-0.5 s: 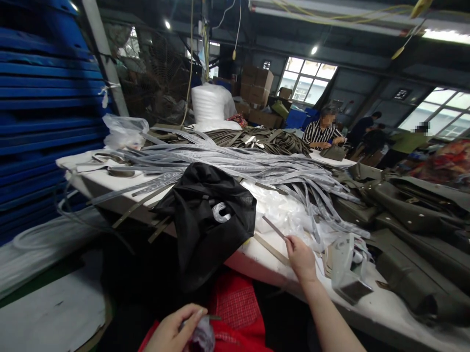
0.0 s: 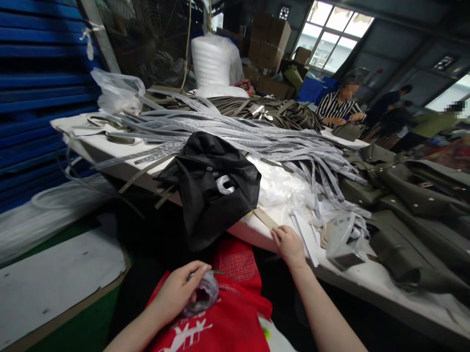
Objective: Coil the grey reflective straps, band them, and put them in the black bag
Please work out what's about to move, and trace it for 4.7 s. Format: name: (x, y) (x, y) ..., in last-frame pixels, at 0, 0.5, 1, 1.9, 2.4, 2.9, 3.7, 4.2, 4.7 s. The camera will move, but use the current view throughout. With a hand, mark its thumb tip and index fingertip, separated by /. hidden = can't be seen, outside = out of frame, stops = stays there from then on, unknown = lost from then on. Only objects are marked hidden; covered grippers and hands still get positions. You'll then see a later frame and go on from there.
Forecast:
grey reflective strap: (203, 291) (202, 292) (202, 291) (205, 291) (206, 292) (207, 291) (209, 291) (202, 303) (201, 303)
tan and white paper band: (267, 219) (268, 219) (268, 219) (274, 225) (274, 224) (275, 223) (291, 214) (193, 267) (191, 267)
left hand: (209, 266)/(212, 272) (209, 267)/(212, 273) (209, 266)/(212, 274) (210, 266)/(213, 272) (213, 266)/(214, 271) (212, 266)/(214, 270) (217, 268)/(218, 275) (209, 264)/(214, 289) (208, 264)/(217, 285)
right hand: (273, 232)/(272, 233) (274, 231)/(272, 233) (273, 231)/(272, 233) (281, 242)/(280, 235) (282, 241)/(280, 238) (284, 238)/(281, 241) (305, 235)/(303, 233) (226, 279)/(219, 275) (223, 276)/(217, 275)

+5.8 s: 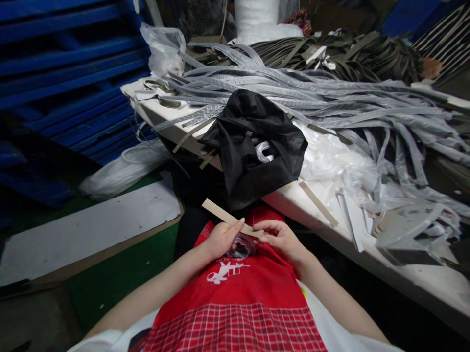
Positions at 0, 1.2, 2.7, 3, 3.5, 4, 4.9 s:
tan and white paper band: (232, 219) (232, 221) (240, 225) (242, 223) (243, 223) (228, 224) (243, 235)
tan and white paper band: hidden hidden (258, 207) (325, 187) (323, 193) stops
left hand: (245, 220)/(250, 240) (244, 221)/(251, 241) (249, 231)/(248, 240) (250, 230)/(249, 237) (248, 230)/(252, 237) (249, 241)/(255, 239) (241, 222)/(248, 229)
right hand: (260, 240)/(255, 229) (263, 243)/(255, 232) (282, 221)/(281, 221) (342, 204)/(344, 199) (268, 226)/(261, 211) (238, 225)/(229, 223) (248, 241)/(252, 244)

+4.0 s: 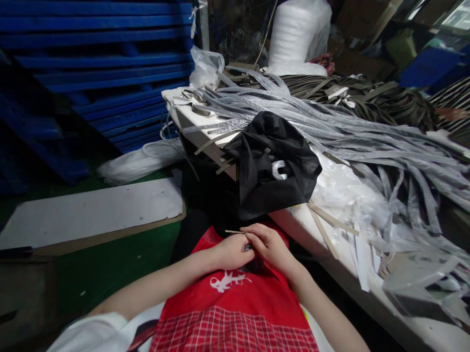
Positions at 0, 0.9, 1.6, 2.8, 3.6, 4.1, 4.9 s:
grey reflective strap: (248, 250) (247, 252) (244, 254) (249, 255) (252, 259) (256, 244) (270, 249)
tan and white paper band: (239, 232) (250, 246) (255, 244) (258, 236) (258, 244) (265, 238) (269, 243)
left hand: (256, 252)/(262, 252) (250, 232)/(255, 240) (249, 233)/(255, 240) (255, 238)/(250, 240) (256, 251)/(256, 250) (268, 229)/(266, 226) (276, 238)/(269, 232)
right hand: (249, 234)/(240, 231) (256, 253)/(258, 256) (260, 245)/(260, 247) (256, 239)/(257, 244) (256, 244)/(256, 250) (271, 254)/(264, 225) (451, 318)/(437, 319)

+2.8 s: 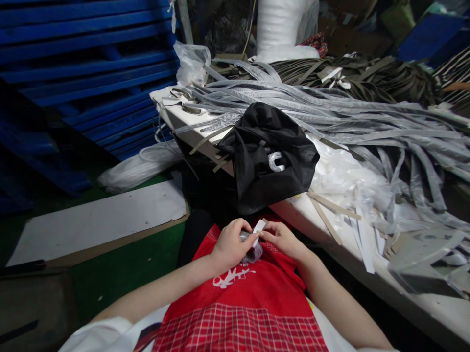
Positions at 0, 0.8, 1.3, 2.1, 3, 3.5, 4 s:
grey reflective strap: (251, 248) (254, 252) (257, 238) (272, 241) (266, 229) (252, 219) (254, 218)
tan and white paper band: (258, 230) (259, 237) (265, 231) (270, 235) (268, 228) (254, 219) (255, 218)
small piece of clear tape: hidden hidden hidden (452, 286) (335, 237) (258, 224) hidden
left hand: (256, 232)/(250, 234) (258, 244)/(258, 243) (267, 221)/(265, 219) (277, 230)/(270, 224) (270, 225)/(266, 218) (255, 217)/(252, 210) (259, 218)/(259, 213)
right hand: (256, 232)/(259, 237) (256, 238)/(258, 243) (273, 246)/(264, 218) (457, 292)/(443, 294) (336, 241)/(334, 244) (258, 225)/(265, 236) (255, 222)/(254, 224)

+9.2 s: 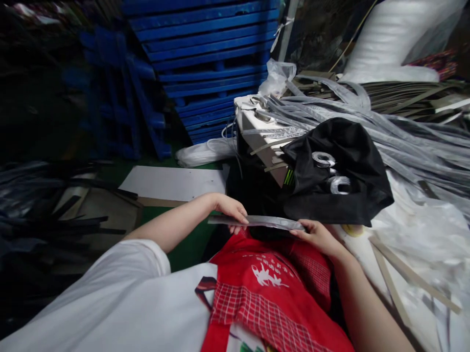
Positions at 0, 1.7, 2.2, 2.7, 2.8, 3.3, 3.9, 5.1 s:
grey reflective strap: (264, 222) (302, 202) (287, 201) (268, 200) (279, 205) (277, 193) (291, 192) (284, 217)
right hand: (291, 233)/(291, 234) (300, 216)/(299, 196) unknown

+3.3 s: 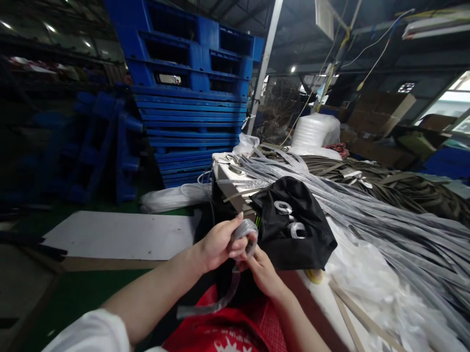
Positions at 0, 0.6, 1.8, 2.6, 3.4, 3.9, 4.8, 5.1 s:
grey reflective strap: (244, 240) (256, 238) (252, 265) (264, 293) (254, 321) (254, 323) (257, 332) (255, 330)
tan and white paper band: (360, 317) (360, 317) (360, 317) (360, 317) (360, 311) (274, 328) (270, 313) (268, 306)
left hand: (245, 214)/(255, 240) (247, 227)/(245, 253) (255, 240)/(253, 276) (263, 264)/(267, 268) (270, 300)/(266, 314) (266, 298)/(265, 314) (269, 316)/(266, 324) (267, 309)/(264, 316)
right hand: (241, 252)/(237, 256) (270, 246)/(267, 242) (267, 260)/(262, 280) (262, 290)/(263, 297) (370, 315)/(361, 309) (280, 337)/outside (272, 292)/(272, 318) (267, 302)/(263, 311)

